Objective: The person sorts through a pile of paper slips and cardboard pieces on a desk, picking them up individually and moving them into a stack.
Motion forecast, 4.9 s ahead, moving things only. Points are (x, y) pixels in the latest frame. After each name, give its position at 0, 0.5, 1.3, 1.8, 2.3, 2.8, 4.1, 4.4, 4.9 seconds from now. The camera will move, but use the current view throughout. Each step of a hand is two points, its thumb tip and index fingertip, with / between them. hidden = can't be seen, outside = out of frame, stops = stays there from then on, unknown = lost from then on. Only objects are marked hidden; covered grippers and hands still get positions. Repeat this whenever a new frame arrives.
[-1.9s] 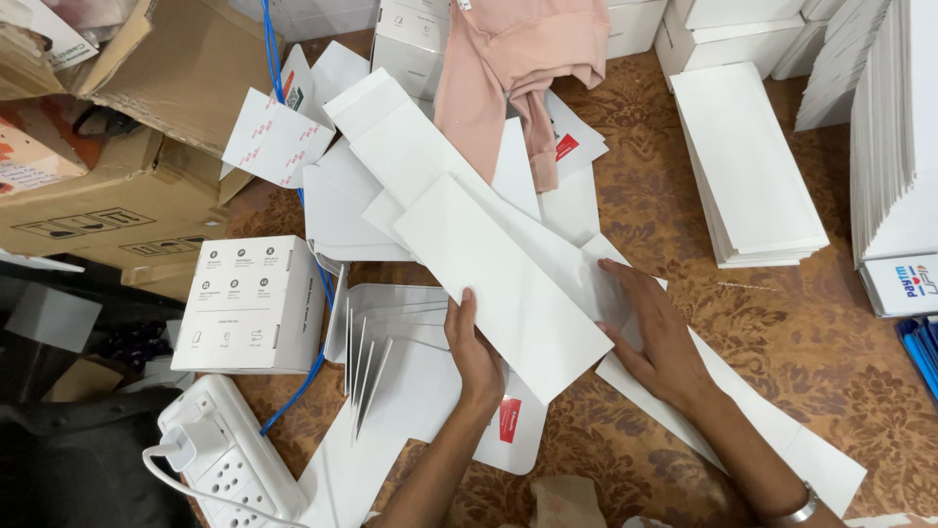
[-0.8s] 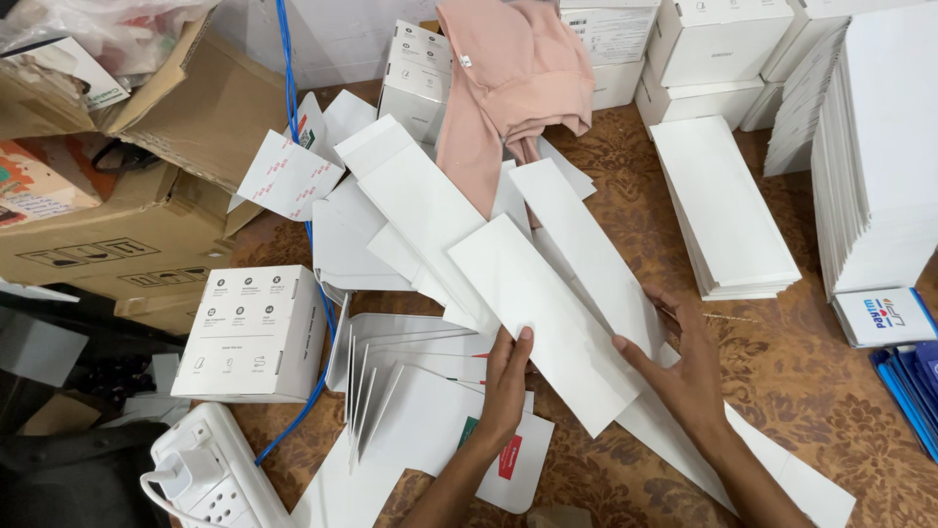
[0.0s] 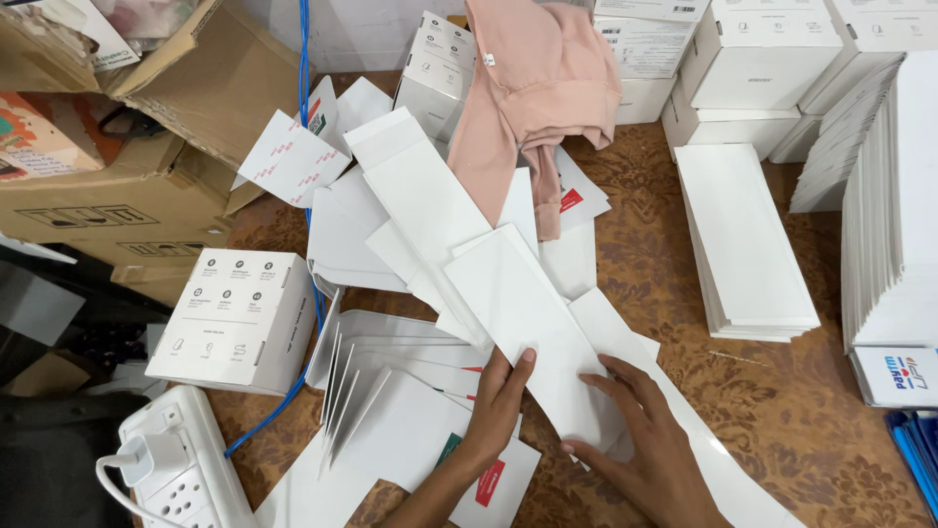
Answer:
bunch of long white paper slips: (536, 337) (531, 349) (514, 327) (530, 337) (554, 351) (543, 368) (537, 368) (522, 393) (539, 386)
long white paper slip: (671, 411) (671, 411) (671, 411) (671, 411) (671, 411) (690, 515) outside (523, 453) (544, 437)
long white paper slip: (748, 513) (748, 513) (748, 513) (748, 513) (748, 513) (748, 513) (748, 513) (748, 513) (668, 388)
right hand: (558, 444)/(586, 370) (558, 429)/(577, 378) (593, 375)/(589, 363) (663, 360)/(662, 348) (617, 447)/(657, 383) (623, 482)/(670, 409) (645, 472)/(725, 407) (538, 419)/(593, 340) (664, 493)/(725, 445)

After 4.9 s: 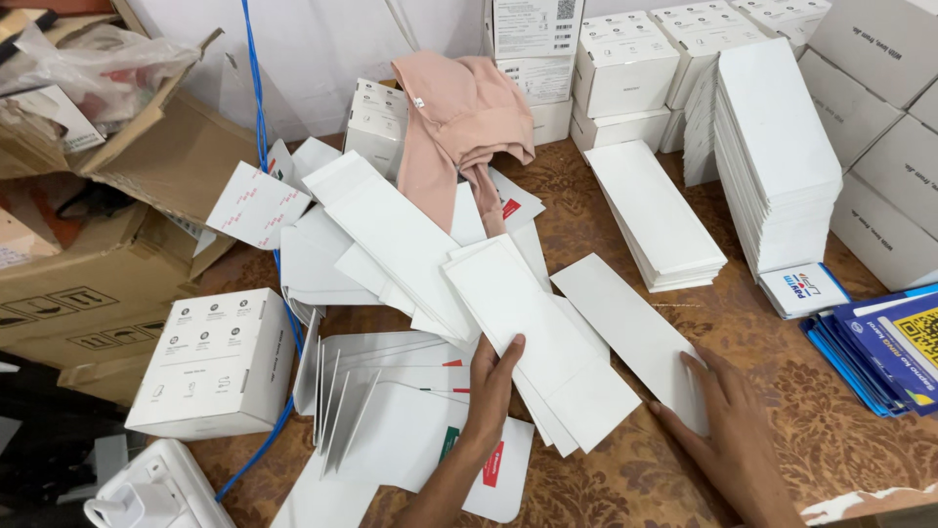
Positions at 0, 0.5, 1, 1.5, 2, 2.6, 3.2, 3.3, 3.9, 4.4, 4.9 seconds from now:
bunch of long white paper slips: (531, 346) (538, 343) (530, 342) (553, 326) (576, 314) (620, 307) (698, 319) (690, 317) (615, 277) (655, 209) (654, 213)
long white paper slip: (638, 337) (632, 326) (539, 331) (558, 322) hidden hidden hidden hidden hidden hidden hidden
left hand: (522, 337)/(520, 319) (520, 334)/(519, 321) (511, 328)/(507, 315) (550, 357)/(536, 323) (577, 386)/(566, 347) (570, 366)/(571, 340) (578, 313)/(578, 297) (579, 303)/(580, 295) (576, 316)/(579, 309) stops
right hand: (655, 408)/(690, 356) (690, 393)/(684, 359) (559, 401)/(558, 353) (546, 426)/(597, 333) (572, 421)/(639, 321) (614, 419)/(679, 328) (616, 403)/(695, 324) (615, 402)/(692, 323) (629, 385)/(686, 300) (651, 272)/(709, 261) (610, 243)/(683, 178)

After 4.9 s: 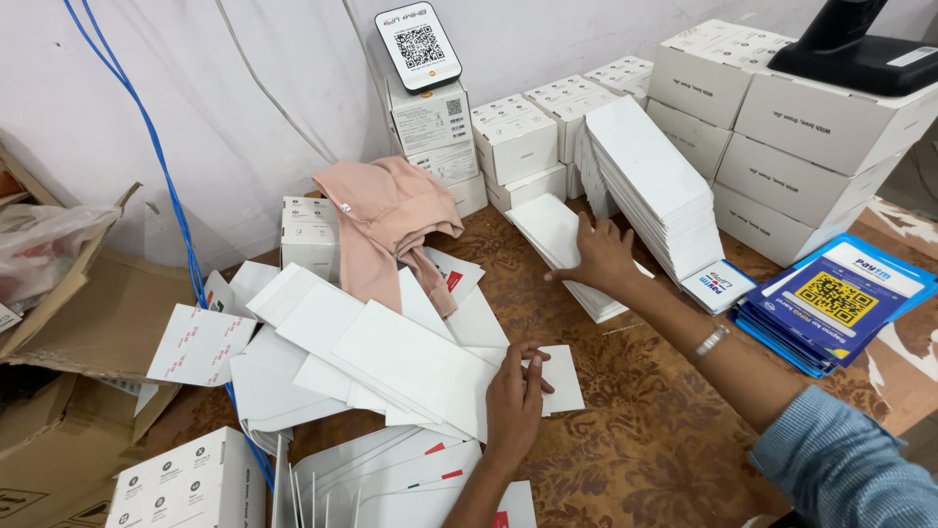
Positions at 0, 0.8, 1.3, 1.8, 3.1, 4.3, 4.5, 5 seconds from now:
bunch of long white paper slips: (415, 365) (415, 365) (415, 365) (409, 357) (460, 297) (372, 335) (365, 349) (382, 344)
long white paper slip: hidden hidden hidden hidden hidden (462, 341) (461, 340) (475, 316)
left hand: (536, 357)/(539, 349) (537, 355)/(540, 348) (536, 357)/(537, 351) (492, 347)/(501, 340) (489, 356)/(485, 344) (370, 387)/(370, 371) (361, 397)/(351, 381) (386, 382)/(351, 372)
right hand: (547, 285)/(588, 215) (534, 253)/(572, 214) (525, 251)/(560, 202) (490, 372)/(469, 334) (524, 306)/(504, 304) (489, 387)/(477, 356) (498, 370)/(500, 323) (507, 356)/(530, 313)

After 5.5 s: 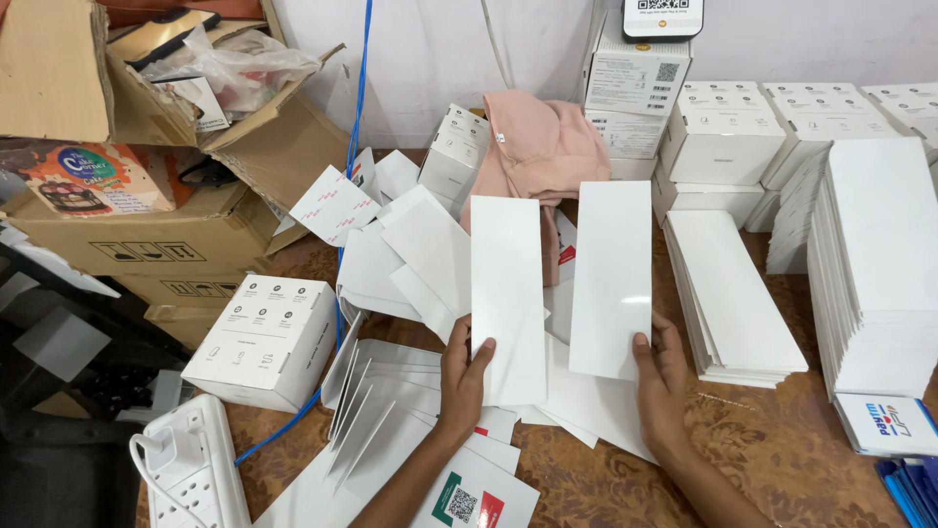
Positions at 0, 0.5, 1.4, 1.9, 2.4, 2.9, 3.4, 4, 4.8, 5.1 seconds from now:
bunch of long white paper slips: (507, 301) (521, 329) (481, 318) (479, 319) (523, 336) (547, 360) (576, 331) (628, 312) (620, 315) (607, 316)
long white paper slip: (611, 279) (546, 283) (495, 300) (491, 300) hidden hidden hidden hidden hidden hidden
long white paper slip: (601, 403) (601, 403) (619, 382) (640, 404) (572, 372) (543, 389) (573, 350) hidden hidden hidden
left hand: (493, 340)/(493, 318) (517, 344)/(510, 331) (472, 328)/(472, 322) (468, 330)/(467, 319) (516, 343)/(520, 332) (540, 361)/(534, 342) (552, 376)/(539, 336) (564, 395)/(554, 353) (552, 381)/(549, 351) (554, 384)/(547, 354)
right hand: (640, 336)/(639, 314) (558, 382)/(556, 348) (567, 379)/(598, 334) (638, 348)/(643, 364) (610, 363)/(604, 345) (581, 385)/(591, 363) (590, 381)/(587, 350) (618, 365)/(627, 328) (608, 372)/(618, 347) (586, 386)/(620, 344)

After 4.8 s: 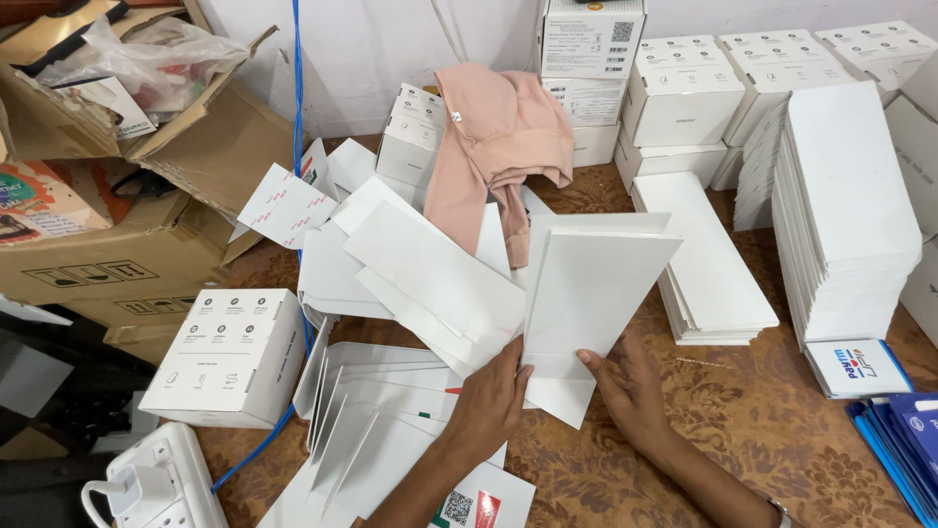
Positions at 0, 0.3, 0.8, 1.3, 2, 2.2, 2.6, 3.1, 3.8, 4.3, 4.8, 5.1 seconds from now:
bunch of long white paper slips: (589, 293) (577, 295) (583, 296) (576, 308) (522, 303) (577, 251) (694, 255) (685, 255) (687, 254) (692, 253) (696, 262) (695, 253)
left hand: (528, 368)/(523, 337) (531, 370)/(522, 341) (529, 371)/(522, 353) (529, 370)/(523, 361) (535, 384)/(540, 372) (533, 384)/(541, 362) (534, 392)/(541, 367) (539, 394)/(544, 372) (536, 397)/(544, 381) (532, 387)/(541, 374) (533, 395)/(540, 380) (528, 383)/(537, 370)
right hand: (583, 352)/(591, 325) (563, 368)/(593, 321) (561, 370)/(600, 318) (570, 367)/(598, 321) (540, 410)/(572, 308) (573, 363)/(631, 277) (668, 325)/(723, 273) (667, 322)/(704, 273) (667, 321)/(714, 272) (639, 260)/(717, 203) (634, 237)/(704, 204) (631, 220)/(690, 170)

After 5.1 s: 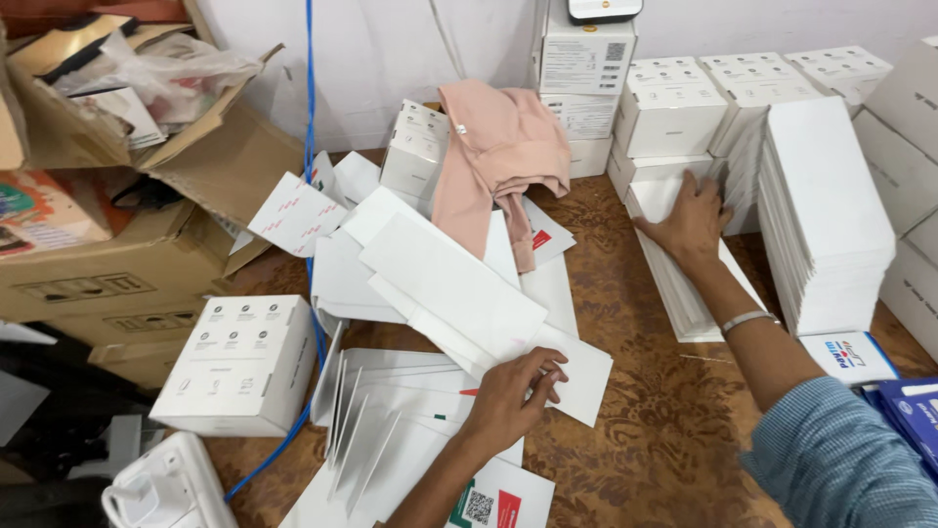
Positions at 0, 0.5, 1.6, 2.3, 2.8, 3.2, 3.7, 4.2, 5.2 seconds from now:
bunch of long white paper slips: (453, 286) (460, 286) (476, 304) (467, 304) (466, 309) (480, 310) (475, 321) (493, 326) (476, 316)
long white paper slip: hidden hidden hidden (522, 316) (541, 310) (604, 249) (517, 333) (515, 334) (495, 333)
long white paper slip: hidden hidden hidden hidden (472, 246) (510, 201) (573, 292) (579, 306) (548, 306)
left hand: (552, 376)/(559, 363) (519, 340)/(523, 328) (519, 332)/(521, 342) (479, 329)/(493, 343) (469, 329)/(484, 334) (483, 328)/(498, 338) (536, 341)/(531, 358) (512, 336)/(518, 355) (481, 335)/(494, 349)
right hand: (633, 223)/(686, 175) (530, 382)/(517, 342) (554, 377)/(558, 313) (539, 405)/(548, 312) (559, 371)/(568, 295) (594, 319)/(621, 271) (550, 386)/(543, 321) (580, 320)/(602, 282) (569, 361)/(575, 290)

